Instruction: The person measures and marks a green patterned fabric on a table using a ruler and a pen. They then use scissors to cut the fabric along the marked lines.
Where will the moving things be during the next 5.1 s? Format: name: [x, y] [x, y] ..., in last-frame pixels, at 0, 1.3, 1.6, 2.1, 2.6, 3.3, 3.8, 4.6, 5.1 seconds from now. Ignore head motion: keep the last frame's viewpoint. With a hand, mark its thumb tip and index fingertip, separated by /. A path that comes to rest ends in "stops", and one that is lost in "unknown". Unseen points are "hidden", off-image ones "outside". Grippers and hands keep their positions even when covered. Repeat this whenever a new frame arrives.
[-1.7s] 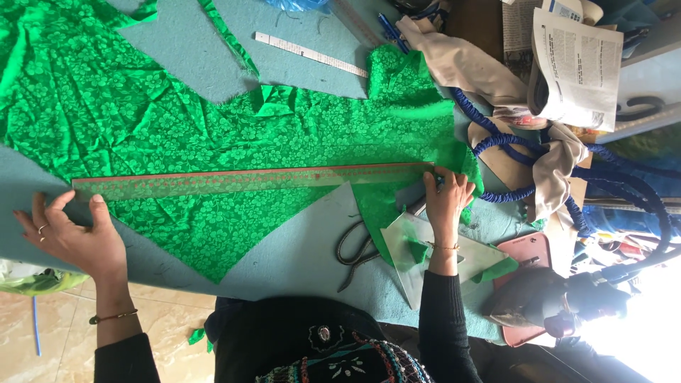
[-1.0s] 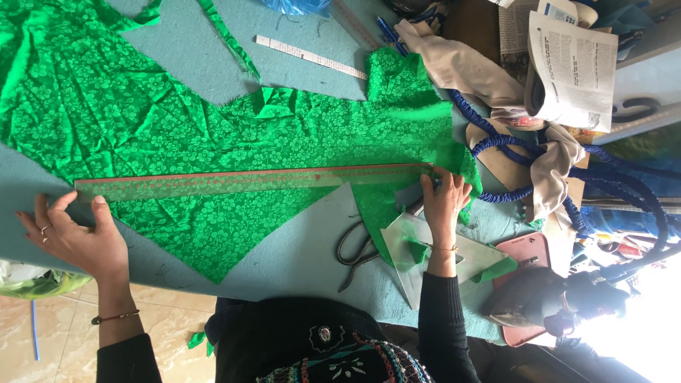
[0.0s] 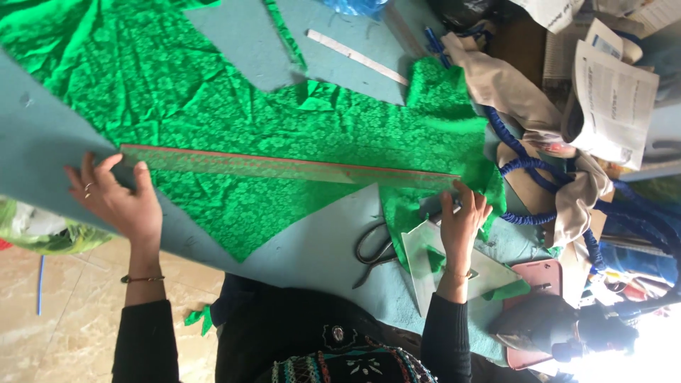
long clear ruler with red edge: [293, 170] [271, 161] [284, 165] [293, 167] [302, 166] [322, 174] [324, 178] [320, 175] [313, 169]
blue pen: hidden [143, 194] [141, 193] [236, 196] [212, 194] [313, 208] [380, 203] [384, 223] [404, 234]
left hand: [139, 162]/[120, 160] [155, 152]/[174, 155] [186, 151]/[202, 164] [189, 152]/[203, 167] [284, 153]/[286, 171] [324, 165]/[324, 180] [341, 171]/[357, 183] [332, 169]/[353, 179] [320, 184]/[317, 158]
right hand: [446, 195]/[454, 183] [124, 193]/[119, 186] [120, 188]/[117, 184] [230, 191]/[224, 187] [204, 190]/[201, 189] [308, 193]/[307, 191] [379, 194]/[375, 193] [384, 204]/[377, 203] [406, 223]/[394, 216]

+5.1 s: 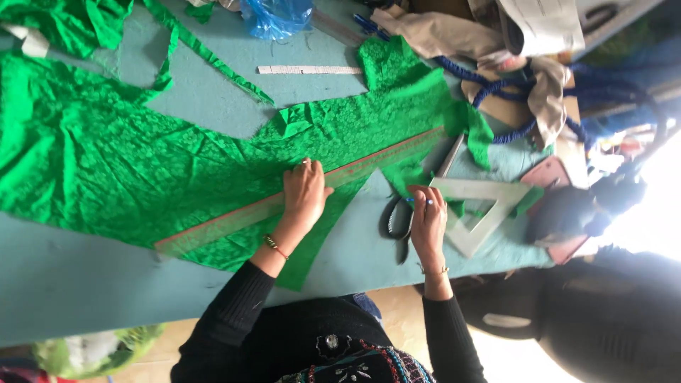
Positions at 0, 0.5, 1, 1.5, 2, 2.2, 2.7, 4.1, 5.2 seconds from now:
long clear ruler with red edge: [319, 184] [318, 189] [332, 195] [324, 207] [327, 208] [327, 208] [333, 206] [384, 263] [386, 264]
blue pen: [425, 200] [458, 144] [485, 100] hidden hidden hidden hidden [471, 95] [452, 78]
large green floral fabric: [218, 176] [218, 176] [218, 176] [218, 176] [218, 176] [218, 176] [218, 176] [243, 179] [242, 181]
left hand: [331, 193]/[318, 173] [333, 189]/[326, 179] [321, 203]/[319, 193] [319, 217]/[313, 206] [326, 219]/[318, 205] [327, 218]/[319, 204] [332, 215]/[325, 202] [398, 273]/[388, 251] [405, 272]/[394, 249]
right hand: [421, 190]/[408, 189] [506, 163]/[492, 160] [490, 100]/[485, 94] [497, 137]/[505, 142] [471, 158]/[466, 135] [459, 158]/[454, 144] [465, 165]/[457, 162] [461, 95]/[465, 87] [440, 81]/[445, 78]

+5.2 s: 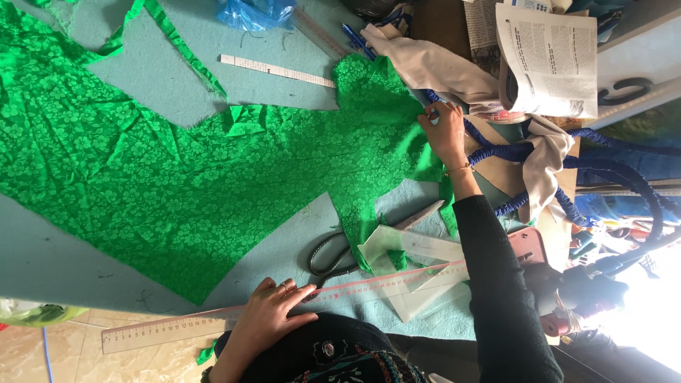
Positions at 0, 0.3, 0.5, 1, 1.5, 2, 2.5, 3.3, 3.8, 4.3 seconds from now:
long clear ruler with red edge: [298, 301] [298, 301] [298, 301] [299, 303] [297, 300] [286, 296] [267, 252] [288, 166] stops
blue pen: [433, 116] [443, 131] [449, 141] [467, 167] hidden hidden hidden hidden hidden hidden
left hand: [315, 316]/[313, 287] [315, 316]/[313, 286] [315, 315]/[314, 286] [316, 314]/[314, 286] [315, 313]/[313, 285] [309, 304]/[306, 280] [295, 263]/[293, 236] [312, 180]/[312, 151] [293, 205]/[281, 172] [299, 212]/[276, 177]
right hand: [420, 117]/[426, 115] [420, 123]/[427, 113] [434, 137]/[444, 124] [455, 164]/[467, 158] [453, 199]/[459, 197] [477, 181]/[476, 191] [500, 179]/[512, 173] [414, 176]/[424, 158] stops

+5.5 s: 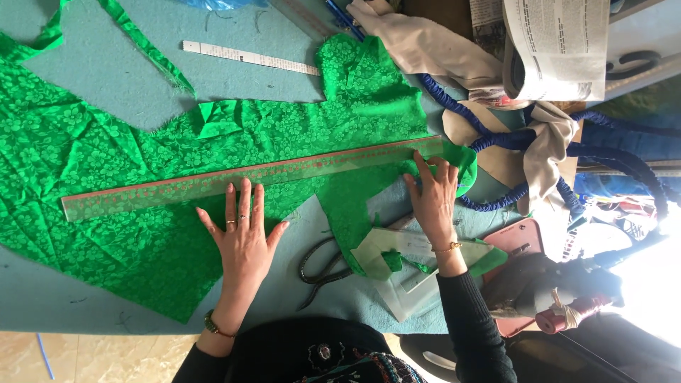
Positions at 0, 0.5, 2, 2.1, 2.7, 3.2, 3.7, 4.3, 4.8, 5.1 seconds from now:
left hand: [288, 222]/[260, 185] [288, 223]/[260, 187] [285, 223]/[255, 189] [285, 223]/[255, 189] [289, 224]/[261, 189] [285, 207]/[261, 188] [325, 206]/[313, 176] [326, 209]/[313, 176] [394, 198]/[385, 164] [394, 197]/[382, 163]
right hand: [406, 176]/[416, 155] [406, 177]/[416, 154] [406, 177]/[413, 155] [406, 178]/[414, 156] [407, 178]/[415, 156] [408, 176]/[420, 153] [412, 187]/[420, 165] [407, 192]/[412, 174] [417, 139]/[408, 141] [408, 130]/[402, 138]

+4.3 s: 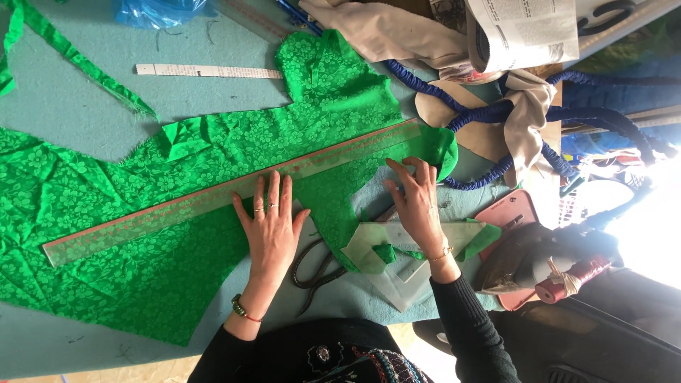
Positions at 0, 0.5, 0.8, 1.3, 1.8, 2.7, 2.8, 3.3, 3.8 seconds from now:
blue pen: hidden [389, 134] [378, 127] [398, 117] [402, 130] [408, 154] [395, 163] [371, 173] [437, 150]
left hand: [308, 210]/[288, 179] [376, 189]/[361, 156] [375, 187]/[359, 155] [379, 177]/[370, 148] [377, 169]/[374, 142] [358, 142]/[376, 142] [358, 138]/[380, 139] [358, 149]/[379, 138] [378, 138]/[375, 139]
right hand: [386, 181]/[388, 162] [386, 126]/[378, 130] [376, 118]/[372, 128] [393, 107]/[393, 116] [387, 112]/[399, 117] [402, 148]/[400, 152] [389, 158]/[386, 163] [371, 171]/[366, 170] [442, 145]/[435, 145]

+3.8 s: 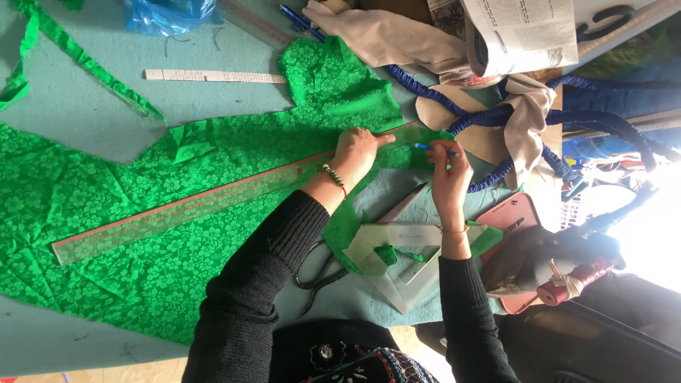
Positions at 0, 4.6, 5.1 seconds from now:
right hand: [439, 145]/[432, 145] [480, 215]/[479, 212] [483, 215]/[481, 214]

